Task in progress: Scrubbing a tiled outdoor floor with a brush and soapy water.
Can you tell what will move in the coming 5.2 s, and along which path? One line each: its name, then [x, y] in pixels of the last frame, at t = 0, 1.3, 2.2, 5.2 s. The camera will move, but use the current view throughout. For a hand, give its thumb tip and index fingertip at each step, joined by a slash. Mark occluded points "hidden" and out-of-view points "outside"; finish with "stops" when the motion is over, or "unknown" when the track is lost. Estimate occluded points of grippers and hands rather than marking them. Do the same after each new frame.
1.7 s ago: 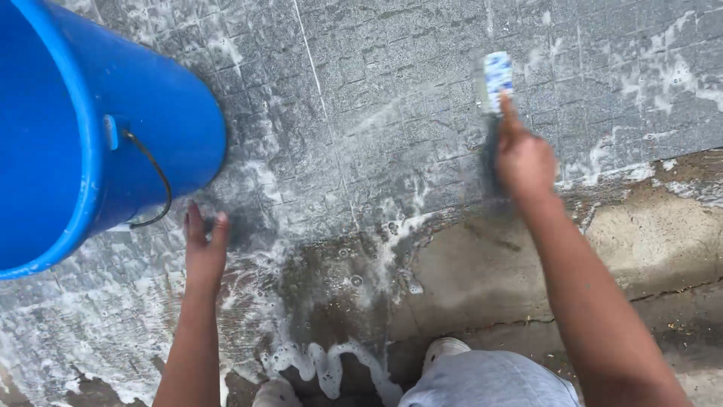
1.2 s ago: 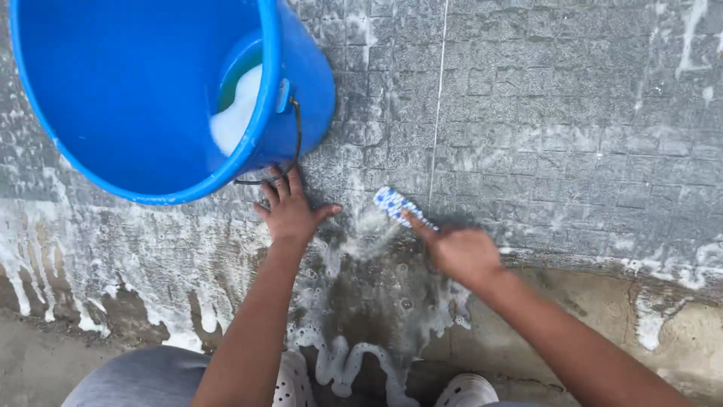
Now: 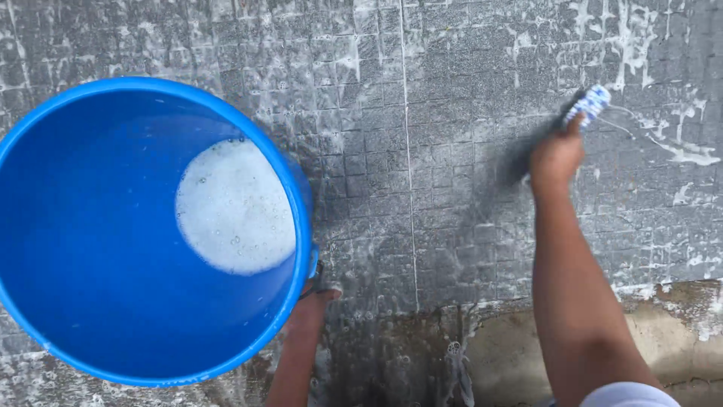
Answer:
blue and white patterned scrub brush: [584, 111] [422, 313] [385, 192] hidden
left hand: [338, 295]/[304, 278] [344, 288]/[274, 264] [354, 288]/[308, 266] unknown
right hand: [575, 120]/[549, 129] [427, 352]/[441, 315] [391, 238]/[390, 193] unknown

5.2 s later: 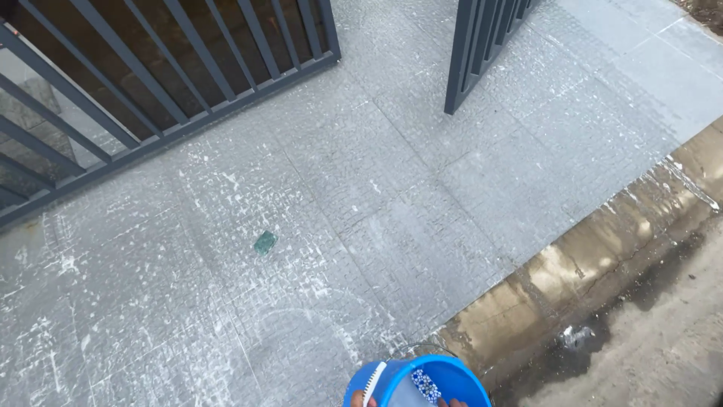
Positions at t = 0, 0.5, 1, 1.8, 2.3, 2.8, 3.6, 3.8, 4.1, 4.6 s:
blue plastic bucket: hidden hidden [487, 293] [355, 300] hidden hidden [361, 280] stops
blue and white patterned scrub brush: hidden hidden [490, 324] [402, 337] [422, 326] [416, 321] [467, 240] [376, 285] [463, 230] [447, 233]

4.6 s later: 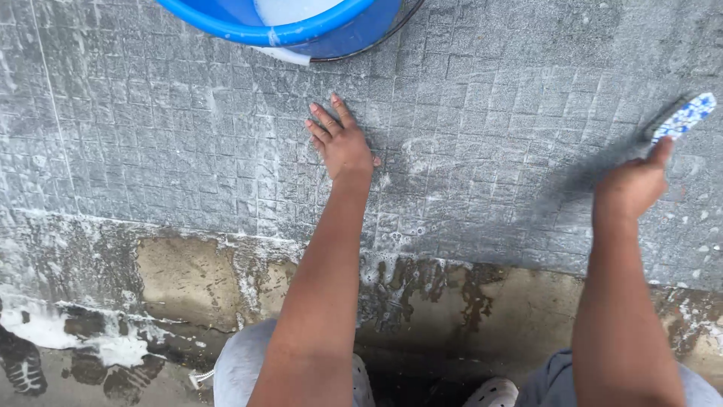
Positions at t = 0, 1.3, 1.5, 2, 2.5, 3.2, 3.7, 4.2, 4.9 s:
blue plastic bucket: [291, 25] outside outside [470, 79] outside [197, 31] stops
blue and white patterned scrub brush: [681, 121] [483, 220] [546, 187] [494, 80] [642, 20] [672, 146] [667, 162] [659, 229] [494, 105]
left hand: [376, 162]/[331, 99] outside outside [393, 134]/outside [197, 7]/outside [364, 125]/[339, 88] [366, 128]/[346, 90] [361, 129]/[345, 95] [369, 114]/[344, 80]
right hand: [610, 159]/[617, 137] [485, 263]/[497, 229] [521, 245]/[546, 218] [489, 126]/[496, 110] [674, 136]/[652, 97] [624, 170]/[616, 170] [631, 189]/[608, 199] [609, 254]/[617, 230] [477, 164]/[503, 133]

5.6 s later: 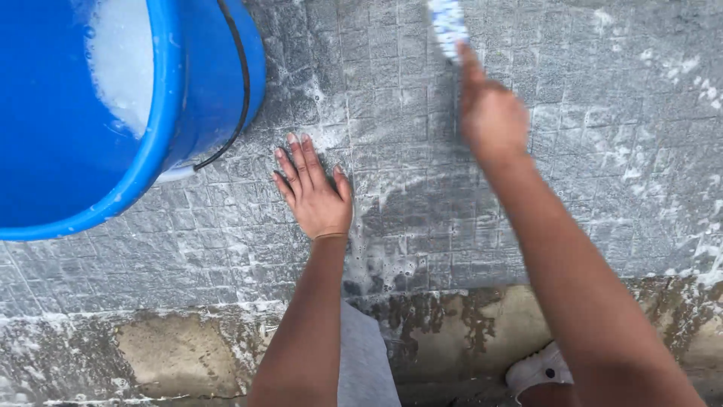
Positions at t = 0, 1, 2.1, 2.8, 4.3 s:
blue and white patterned scrub brush: [450, 29] [341, 76] [637, 18] hidden [591, 175]
left hand: [333, 172]/[300, 143] [324, 164]/[292, 133] [315, 158]/[283, 123] [320, 161]/[290, 126] [310, 154]/[281, 120]
right hand: [471, 94]/[465, 52] [390, 112]/[363, 72] [599, 67]/[605, 42] outside [570, 224]/[580, 194]

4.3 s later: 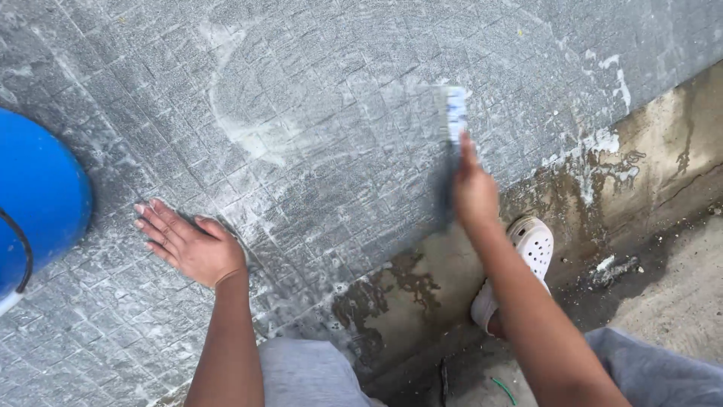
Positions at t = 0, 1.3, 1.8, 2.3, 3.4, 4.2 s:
blue plastic bucket: [36, 198] [36, 198] [36, 198] outside hidden hidden
blue and white patterned scrub brush: [455, 119] [331, 80] outside [663, 223] hidden hidden
left hand: [194, 215]/[148, 198] [200, 216]/[153, 200] [40, 270]/[84, 250] [6, 277]/[36, 274] outside unknown
right hand: [460, 167]/[455, 138] [334, 149]/[341, 101] outside [702, 258]/[675, 243] unknown

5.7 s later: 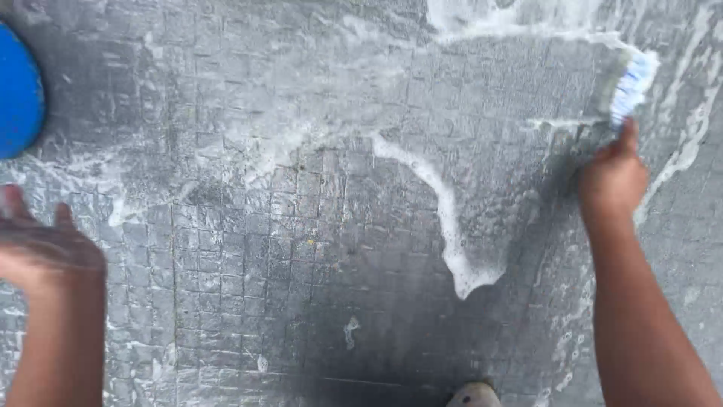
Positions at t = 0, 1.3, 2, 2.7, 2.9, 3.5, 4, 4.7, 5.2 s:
blue and white patterned scrub brush: [630, 90] hidden outside [306, 296] [584, 357] [591, 322] [449, 271] [239, 195] [336, 189]
left hand: [42, 190]/[34, 157] [257, 188]/[225, 162] [253, 198]/[220, 172] [261, 180]/[236, 161] [263, 178]/[233, 159] [217, 296]/[191, 277] [216, 306]/[184, 284] [219, 312]/[182, 285] [214, 315]/[182, 290]
right hand: [612, 149]/[630, 120] outside outside [351, 341]/[329, 301] [579, 392]/[571, 371] [581, 351]/[597, 339] [489, 227]/[489, 228] [287, 219]/[263, 198] [366, 219]/[346, 195]

